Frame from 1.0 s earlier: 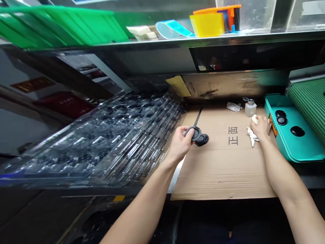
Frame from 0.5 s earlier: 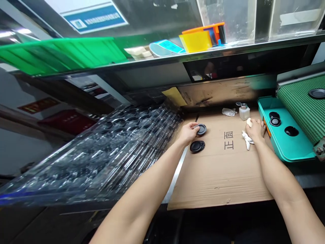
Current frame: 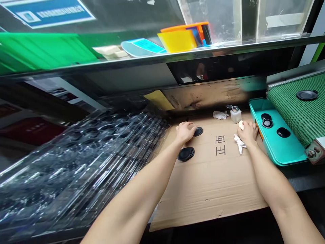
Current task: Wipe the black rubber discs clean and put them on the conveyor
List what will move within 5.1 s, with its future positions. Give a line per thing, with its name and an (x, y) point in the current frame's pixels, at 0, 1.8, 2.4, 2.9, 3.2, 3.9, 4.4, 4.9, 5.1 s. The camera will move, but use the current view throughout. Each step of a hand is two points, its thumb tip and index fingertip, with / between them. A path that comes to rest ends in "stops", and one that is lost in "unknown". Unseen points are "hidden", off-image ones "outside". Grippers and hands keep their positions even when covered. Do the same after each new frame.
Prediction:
black rubber disc: (307, 95) (254, 111) (217, 134) (219, 134) (218, 136) stops
cream wiping pad: (241, 125) hidden (218, 130) (217, 127) (219, 129) (219, 136) (216, 139) (222, 130) (215, 136)
left hand: (197, 127)/(193, 124) (265, 103)/(256, 106) (210, 130)/(214, 127) (211, 130)/(216, 128) stops
right hand: (241, 128)/(243, 125) (241, 128)/(241, 125) (215, 135)/(218, 128) (214, 136)/(215, 130) (214, 138)/(215, 132) (217, 141)/(218, 132) (218, 144)/(217, 138) (218, 138)/(220, 130) (215, 140)/(216, 131)

